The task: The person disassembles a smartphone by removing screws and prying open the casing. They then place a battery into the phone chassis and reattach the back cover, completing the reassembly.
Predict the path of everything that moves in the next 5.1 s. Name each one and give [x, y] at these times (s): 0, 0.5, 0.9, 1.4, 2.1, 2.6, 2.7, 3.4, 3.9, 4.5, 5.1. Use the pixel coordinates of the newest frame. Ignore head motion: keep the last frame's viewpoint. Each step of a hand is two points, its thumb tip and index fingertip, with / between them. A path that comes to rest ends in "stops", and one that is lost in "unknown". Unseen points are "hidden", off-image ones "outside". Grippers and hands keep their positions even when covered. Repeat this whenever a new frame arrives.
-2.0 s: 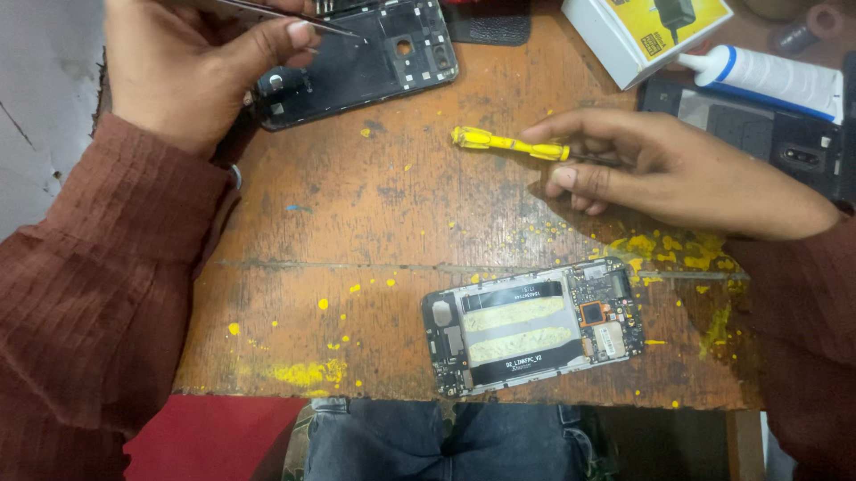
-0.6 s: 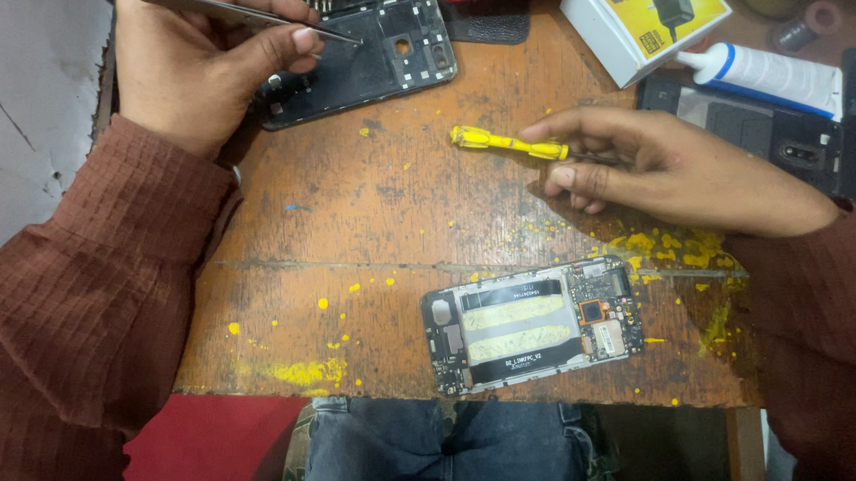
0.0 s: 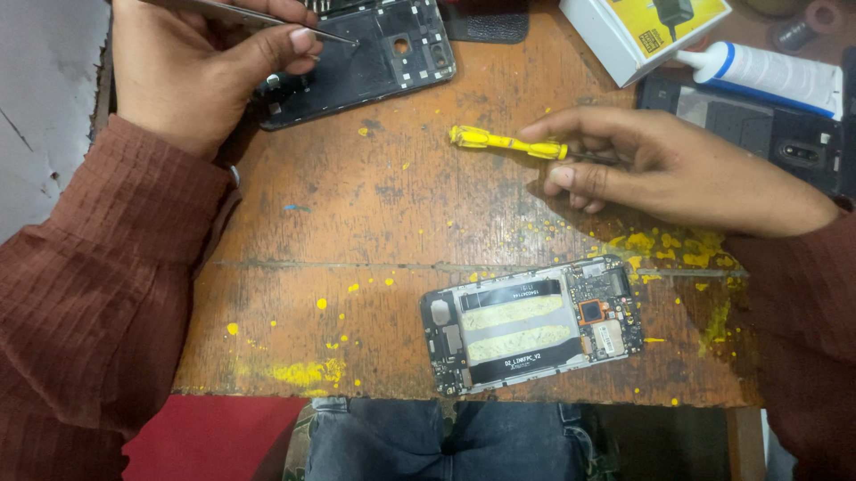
yellow screwdriver: [508, 143] [509, 154] [510, 157] [483, 238] [489, 191] [487, 194] [486, 195] [473, 228] stops
metal tweezers: [276, 19] [283, 36] [320, 129] [378, 189] [382, 188] [385, 188] [385, 188] [385, 188] [384, 187] stops
left hand: [294, 31]/[294, 11] [314, 37]/[313, 31] [358, 172]/[366, 162] [401, 238]/[424, 229] [405, 227]/[424, 224] [407, 228]/[425, 224] [409, 228]/[427, 224] [406, 228]/[424, 224] [406, 229]/[424, 223] [396, 227]/[414, 219] [398, 227]/[416, 220]
right hand: [560, 179]/[520, 143] [547, 187]/[528, 159] [546, 220]/[501, 230] [522, 369]/[478, 281] [528, 366]/[470, 214] [522, 369]/[470, 217] [526, 364]/[467, 221] [503, 365]/[451, 298] [501, 364]/[447, 298] stops

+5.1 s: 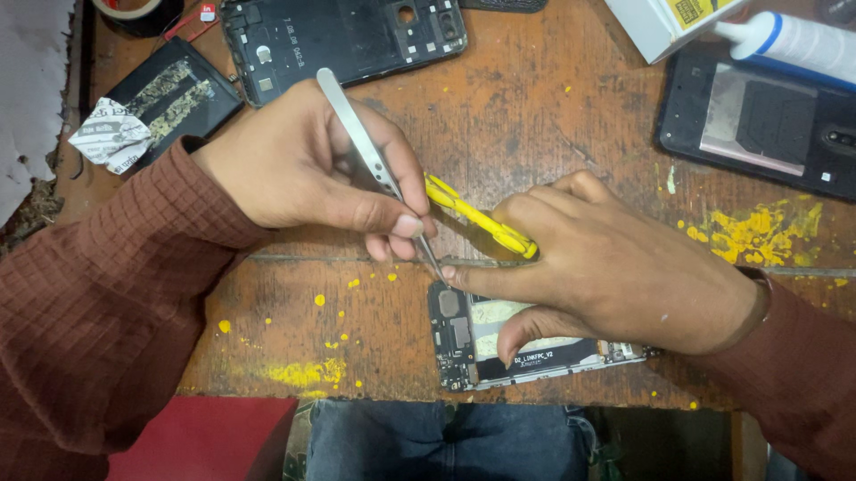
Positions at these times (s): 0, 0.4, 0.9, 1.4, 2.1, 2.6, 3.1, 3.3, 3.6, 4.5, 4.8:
yellow screwdriver: [480, 218] [468, 219] [443, 217] [434, 215] [435, 215] [434, 214] [433, 213] [432, 213] [451, 213] [495, 140] [563, 106]
metal tweezers: [380, 174] [365, 170] [329, 174] [308, 181] [310, 180] [303, 179] [300, 180] [301, 179] [339, 170] [346, 129] [391, 169]
left hand: [401, 217]/[421, 209] [385, 219]/[401, 211] [352, 225]/[369, 212] [333, 218]/[343, 207] [333, 217]/[343, 207] [327, 217]/[334, 204] [323, 216]/[328, 204] [326, 214]/[331, 201] [354, 219]/[375, 210] [359, 163]/[392, 93] [402, 186]/[425, 117]
right hand: [507, 365]/[448, 294] [499, 367]/[444, 290] [483, 376]/[430, 291] [477, 374]/[426, 291] [475, 370]/[427, 287] [472, 370]/[427, 290] [472, 371]/[427, 290] [473, 370]/[428, 290] [489, 371]/[430, 285] [536, 201]/[503, 168] [546, 194]/[609, 23]

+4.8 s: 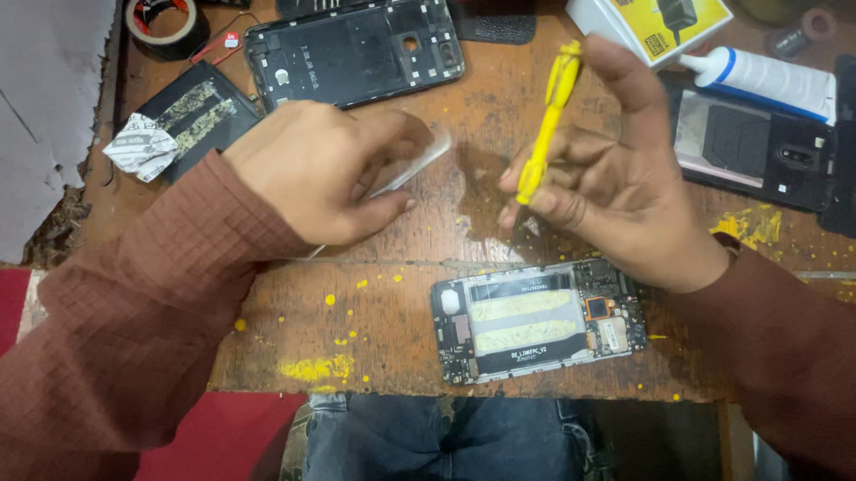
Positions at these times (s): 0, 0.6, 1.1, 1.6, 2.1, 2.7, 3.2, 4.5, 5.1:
yellow screwdriver: [550, 124] [514, 84] [500, 175] [510, 204] [511, 210] [499, 211] [491, 236] [471, 256] [465, 238]
metal tweezers: [395, 180] [416, 148] [416, 148] [416, 148] [416, 148] hidden hidden hidden hidden
left hand: [404, 197]/[426, 134] [515, 137]/[527, 72] [491, 192]/[520, 81] [495, 220]/[530, 144] [490, 229]/[532, 158] [504, 246]/[531, 201] [489, 235]/[550, 208] [467, 258]/[493, 236] [465, 240]/[491, 231]
right hand: [537, 202]/[587, 54] [510, 219]/[508, 177] [496, 299]/[493, 277] [485, 293]/[471, 267] [492, 292]/[483, 274] [491, 290]/[485, 267] [485, 288]/[470, 270] [462, 290]/[446, 269] [454, 294]/[441, 274]

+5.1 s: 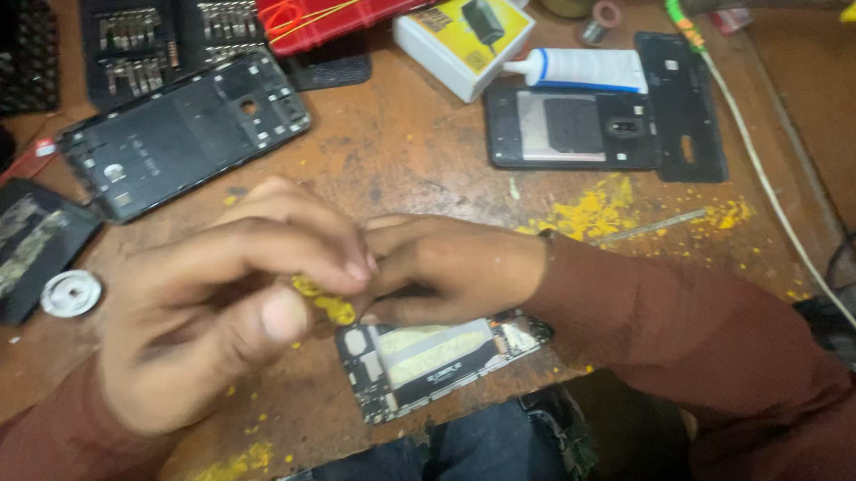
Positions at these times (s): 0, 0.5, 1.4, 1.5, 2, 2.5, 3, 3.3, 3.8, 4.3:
yellow screwdriver: [325, 299] [352, 292] [360, 292] [361, 292] [365, 292] [360, 294] [355, 297] [359, 294] [346, 284] [360, 315]
left hand: [319, 306]/[355, 282] [363, 334]/[393, 286] [360, 318]/[392, 300] [362, 326]/[402, 298] [366, 340]/[388, 306] [362, 317]/[396, 287] [377, 338]/[396, 294] [367, 340]/[381, 307] [364, 333]/[380, 289] [346, 302]/[389, 291]
right hand: [370, 335]/[351, 320] [395, 326]/[383, 302] [369, 333]/[330, 276] [369, 329]/[316, 267] [374, 333]/[360, 300] [388, 320]/[363, 287] [378, 341]/[370, 311] [384, 326]/[363, 293] [388, 324]/[378, 296] [397, 329]/[357, 274]

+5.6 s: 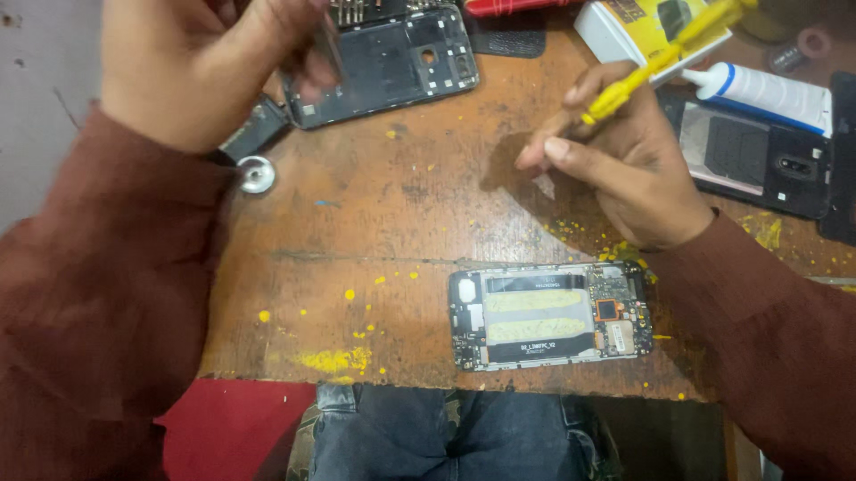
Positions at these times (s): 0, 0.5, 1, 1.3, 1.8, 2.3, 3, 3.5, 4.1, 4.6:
yellow screwdriver: [658, 63] [631, 101] [560, 300] [566, 278] [581, 184] [576, 189] [574, 188] [572, 188] [550, 195] [516, 193]
metal tweezers: [329, 40] [369, 3] [292, 18] [283, 16] [261, 57] [268, 59] [270, 59] [271, 54] [319, 109] [399, 243]
open smartphone chassis with exposed circuit board: [550, 315] [550, 315] [551, 314] [549, 285] [546, 241] [544, 242] [544, 242] [544, 242] [544, 242] [530, 242]
left hand: outside outside [329, 41]/[328, 26] [306, 35]/[312, 11] [302, 87]/[275, 79] [307, 93]/[314, 78] [308, 96]/[318, 77] [308, 87]/[312, 72] [353, 146]/[370, 139] [420, 282]/[455, 272]
right hand: [559, 147]/[579, 107] [566, 170]/[553, 163] [561, 302]/[500, 261] [549, 260]/[505, 240] [574, 187]/[526, 175] [580, 187]/[527, 171] [582, 188]/[525, 166] [587, 185]/[529, 168] [551, 223]/[520, 178] [555, 302]/[505, 183]

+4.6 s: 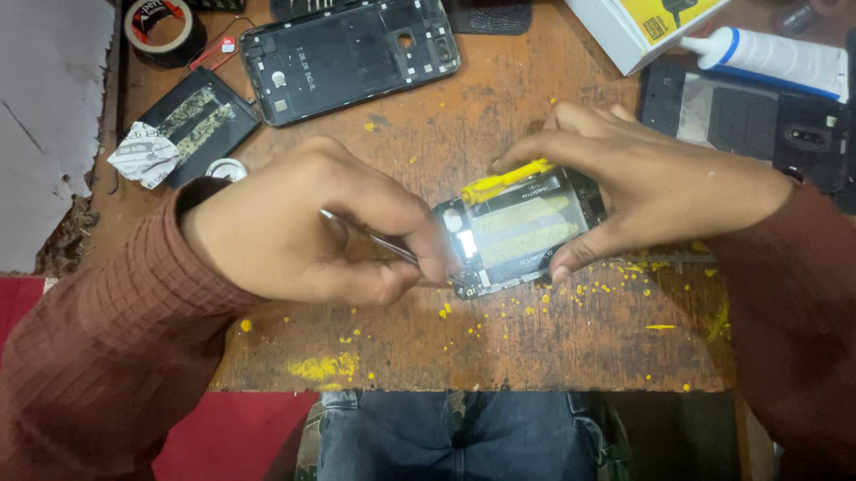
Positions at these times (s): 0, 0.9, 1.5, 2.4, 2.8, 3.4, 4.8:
yellow screwdriver: [508, 179] [506, 180] [506, 179] [505, 179] [504, 179] [505, 179] [535, 208]
metal tweezers: [381, 242] [381, 249] [382, 251] [373, 245] [377, 247] [394, 267] [426, 382]
left hand: [406, 281]/[442, 269] [404, 286]/[443, 281] [401, 291]/[440, 283] [396, 288]/[432, 276] [399, 290]/[434, 278] [421, 314]/[455, 302] [445, 392]/[429, 369]
right hand: [554, 291]/[497, 170] [549, 291]/[503, 168] [551, 290]/[504, 166] [551, 289]/[504, 165] [551, 289]/[504, 165] [554, 290]/[505, 169] [542, 257]/[510, 170]

